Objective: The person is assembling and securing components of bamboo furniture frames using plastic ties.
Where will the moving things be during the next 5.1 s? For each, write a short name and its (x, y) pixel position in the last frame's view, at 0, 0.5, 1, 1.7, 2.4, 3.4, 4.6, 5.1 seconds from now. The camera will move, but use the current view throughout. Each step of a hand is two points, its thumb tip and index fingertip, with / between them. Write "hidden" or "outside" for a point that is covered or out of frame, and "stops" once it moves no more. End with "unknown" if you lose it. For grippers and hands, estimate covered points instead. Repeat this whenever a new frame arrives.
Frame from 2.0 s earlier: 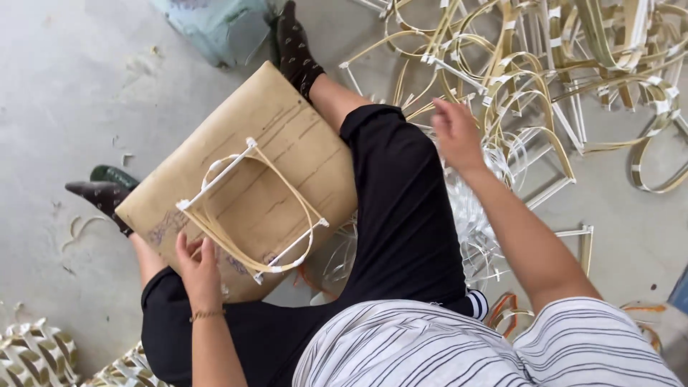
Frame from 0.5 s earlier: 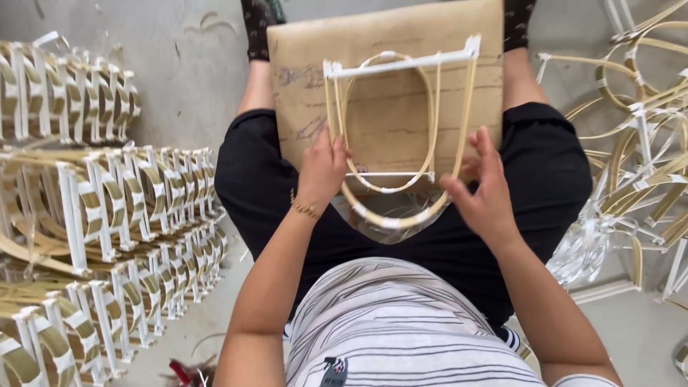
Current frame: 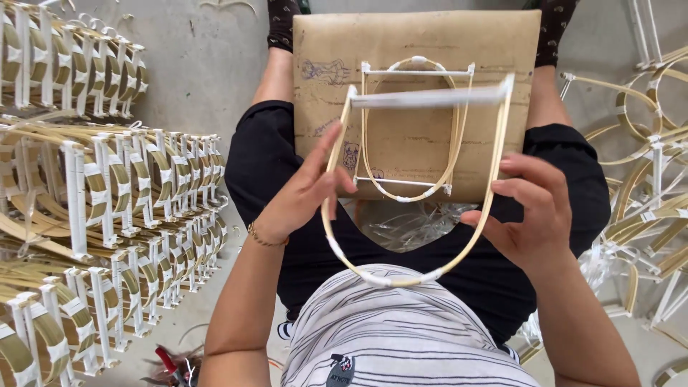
U-shaped bamboo frame with white crossbar: (417, 183) (395, 127) (411, 116) (400, 121) (407, 122) (407, 122) (407, 122) hidden
U-shaped bamboo frame with white crossbar: hidden hidden hidden hidden hidden (440, 175) (418, 149) (407, 109)
left hand: (335, 178)/(328, 126) (334, 155)/(351, 159) (361, 136)/(348, 101) (358, 132)/(341, 99) (355, 167)/(348, 151) (367, 148)/(364, 122) (347, 124)/(357, 105) (349, 115)/(337, 87)
right hand: (469, 201)/(499, 179) (445, 197)/(467, 161) (459, 167)/(470, 141) (447, 169)/(462, 140) (632, 204)/(644, 200) (458, 239)/(486, 204) (516, 147)/(502, 151) (447, 136)/(478, 94)

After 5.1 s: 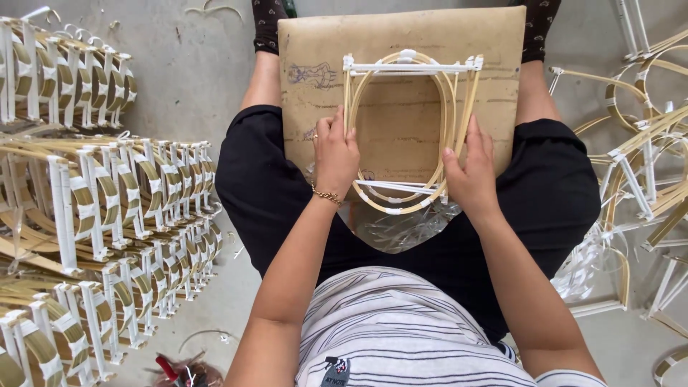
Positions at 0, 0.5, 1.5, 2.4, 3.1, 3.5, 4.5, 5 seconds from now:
U-shaped bamboo frame with white crossbar: hidden hidden (687, 141) (415, 121) (432, 118) stops
left hand: (352, 132)/(339, 105) (363, 134)/(343, 105) (437, 183)/(433, 144) (354, 155)/(344, 127) (348, 158)/(339, 133) (350, 156)/(344, 143) (372, 154)/(372, 146) (389, 132)/(389, 112)
right hand: (447, 152)/(475, 113) (475, 150)/(504, 118) (607, 220)/(607, 206) (475, 164)/(473, 141) (669, 238)/(676, 226) (573, 307)/(587, 303) unknown

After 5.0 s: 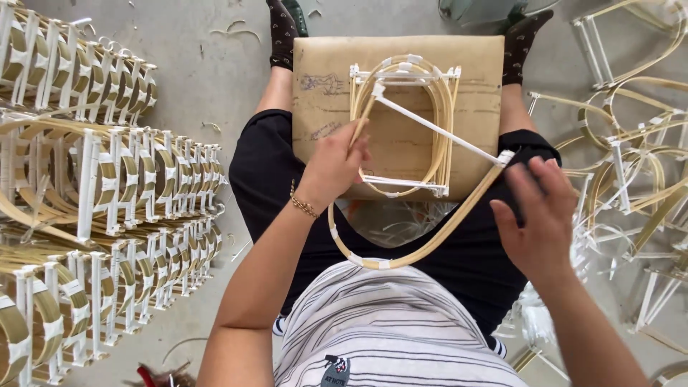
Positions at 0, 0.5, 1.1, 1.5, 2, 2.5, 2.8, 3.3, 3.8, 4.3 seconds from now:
U-shaped bamboo frame with white crossbar: (409, 183) (405, 123) (395, 111) (408, 108) (408, 108) (408, 108) (408, 108) (408, 108) hidden hidden
U-shaped bamboo frame with white crossbar: hidden hidden hidden hidden (670, 137) (681, 120) (646, 101) (461, 96) (418, 103) (421, 104)
left hand: (367, 139)/(369, 123) (355, 90)/(348, 78) (344, 93)/(330, 70) (352, 92)/(336, 68) (320, 113)/(316, 109) (426, 124)/(427, 116) (524, 161)/(518, 150) (396, 128)/(390, 103) (369, 125)/(357, 95) (367, 137)/(351, 109)
right hand: (498, 199)/(516, 171) (444, 163)/(468, 124) (438, 141)/(456, 102) (513, 124)/(542, 91) (618, 123)/(647, 126) (674, 161)/(661, 169) (504, 205)/(520, 192) (527, 177)/(532, 147) (462, 158)/(481, 121) (468, 161)/(483, 125)

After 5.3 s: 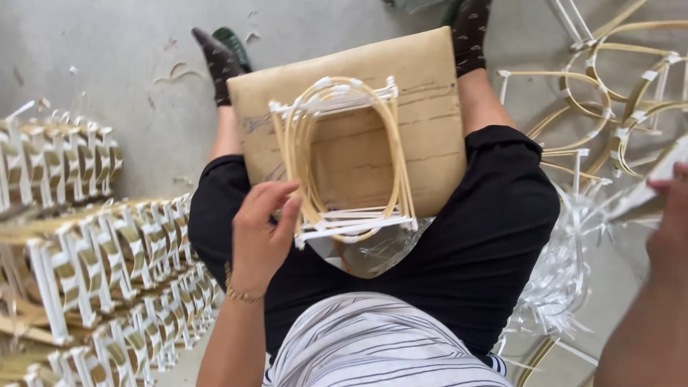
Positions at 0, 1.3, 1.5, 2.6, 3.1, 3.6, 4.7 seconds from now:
U-shaped bamboo frame with white crossbar: (658, 183) (353, 143) (350, 138) (351, 152) (351, 152) (351, 152) hidden
U-shaped bamboo frame with white crossbar: hidden hidden hidden (639, 99) (608, 80) (493, 171) (335, 166)
left hand: (295, 198)/(294, 184) (298, 171)/(280, 136) (294, 162)/(275, 127) (290, 183)/(283, 168) (309, 181)/(310, 162) (372, 214)/(360, 168) (302, 201)/(279, 168)
right hand: outside/(670, 183) (396, 181)/(417, 131) (395, 168)/(412, 121) (614, 128)/(615, 125) (634, 103)/(639, 97) (632, 197)/(637, 179) (401, 199)/(419, 155)

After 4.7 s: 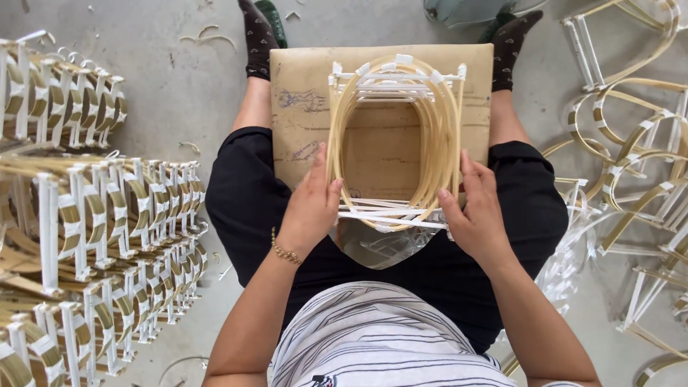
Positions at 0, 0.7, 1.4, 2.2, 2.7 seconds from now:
U-shaped bamboo frame with white crossbar: (394, 145) (416, 165) stops
U-shaped bamboo frame with white crossbar: hidden hidden (619, 245) (604, 208) (470, 302)
left hand: (339, 180)/(320, 143) (301, 181)/(293, 162) (298, 186)/(291, 165) (346, 194)/(373, 182) (418, 274)/(428, 195)
right hand: (443, 190)/(466, 150) (598, 183)/(601, 176) (642, 253)/(654, 255) (640, 324)/(666, 315) (525, 371)/(538, 358)

